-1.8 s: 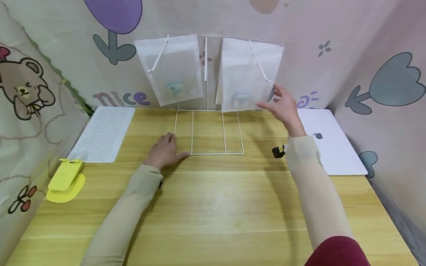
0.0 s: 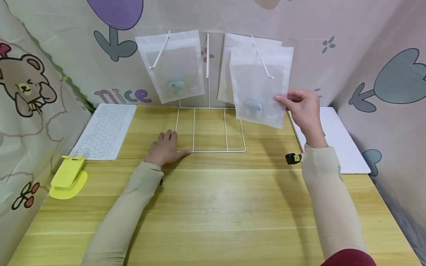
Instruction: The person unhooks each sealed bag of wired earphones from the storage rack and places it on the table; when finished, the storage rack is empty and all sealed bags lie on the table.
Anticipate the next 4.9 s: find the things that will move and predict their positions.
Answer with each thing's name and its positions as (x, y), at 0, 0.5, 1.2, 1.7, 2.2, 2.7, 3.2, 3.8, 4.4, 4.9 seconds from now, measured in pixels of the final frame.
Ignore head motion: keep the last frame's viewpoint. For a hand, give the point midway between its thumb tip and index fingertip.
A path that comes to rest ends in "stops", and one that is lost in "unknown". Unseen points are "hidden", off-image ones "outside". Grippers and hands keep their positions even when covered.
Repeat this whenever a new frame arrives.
sealed bag with light blue earphones: (260, 86) (265, 96) (268, 112) (273, 120) (275, 133) (275, 137) (270, 139) stops
right hand: (274, 96) (282, 106) (290, 124) (296, 133) (296, 141) (293, 135) (286, 134) (291, 138) (284, 122) (269, 103)

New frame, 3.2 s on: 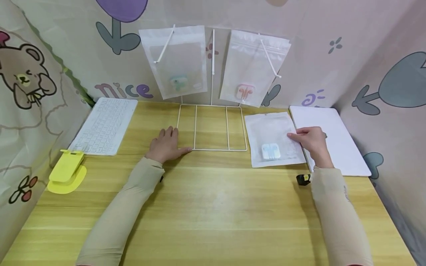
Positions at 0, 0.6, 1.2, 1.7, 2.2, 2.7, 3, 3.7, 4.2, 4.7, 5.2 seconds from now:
sealed bag with pink earphones: (254, 69) (254, 69) (254, 69) (254, 69) (254, 69) (253, 71) (253, 71) (257, 74) (260, 79) (262, 86) (263, 94)
right hand: (289, 135) (294, 139) (288, 122) (274, 102) (264, 91) (262, 88) (259, 86) (263, 87) (268, 94) (273, 103) (277, 113)

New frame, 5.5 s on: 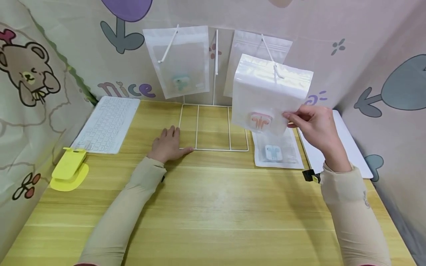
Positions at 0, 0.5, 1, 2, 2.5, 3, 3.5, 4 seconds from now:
sealed bag with pink earphones: (270, 96) (274, 107) (272, 127) (239, 178) (238, 194) (235, 197) stops
right hand: (282, 116) (288, 126) (287, 147) (261, 187) (257, 196) (254, 199) (255, 201) (266, 155)

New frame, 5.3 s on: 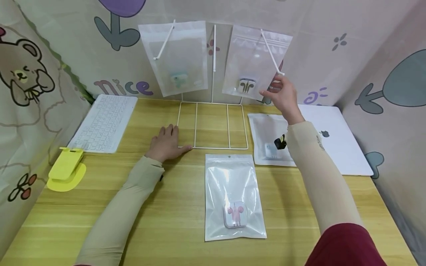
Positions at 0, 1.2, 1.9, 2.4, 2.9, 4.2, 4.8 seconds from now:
sealed bag with black earphones: (256, 64) (258, 70) (266, 91) (273, 104) (301, 122) (299, 208) (295, 212)
right hand: (262, 83) (264, 83) (277, 107) (291, 119) (316, 145) (320, 210) (309, 213)

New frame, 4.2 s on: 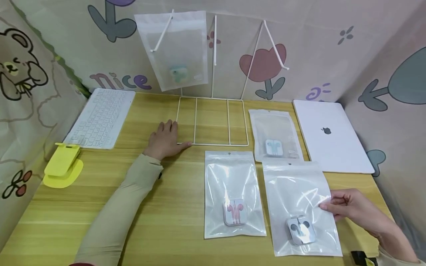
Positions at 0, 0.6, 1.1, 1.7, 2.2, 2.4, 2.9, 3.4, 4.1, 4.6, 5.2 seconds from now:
right hand: (321, 209) (310, 212) (310, 211) (320, 192) (283, 154) (267, 143) (245, 128) (237, 130) (238, 134) stops

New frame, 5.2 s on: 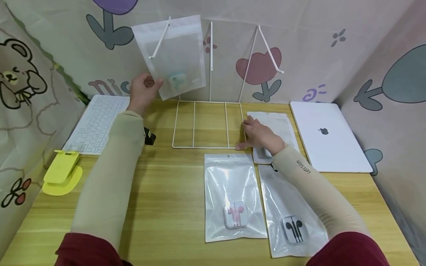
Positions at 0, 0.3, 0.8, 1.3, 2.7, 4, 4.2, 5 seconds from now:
sealed bag with mint green earphones: (171, 57) (171, 58) (170, 63) (167, 73) (160, 98) (171, 154) (169, 163) (166, 195)
left hand: (155, 77) (157, 78) (155, 84) (151, 96) (136, 125) (136, 169) (137, 176) (135, 201)

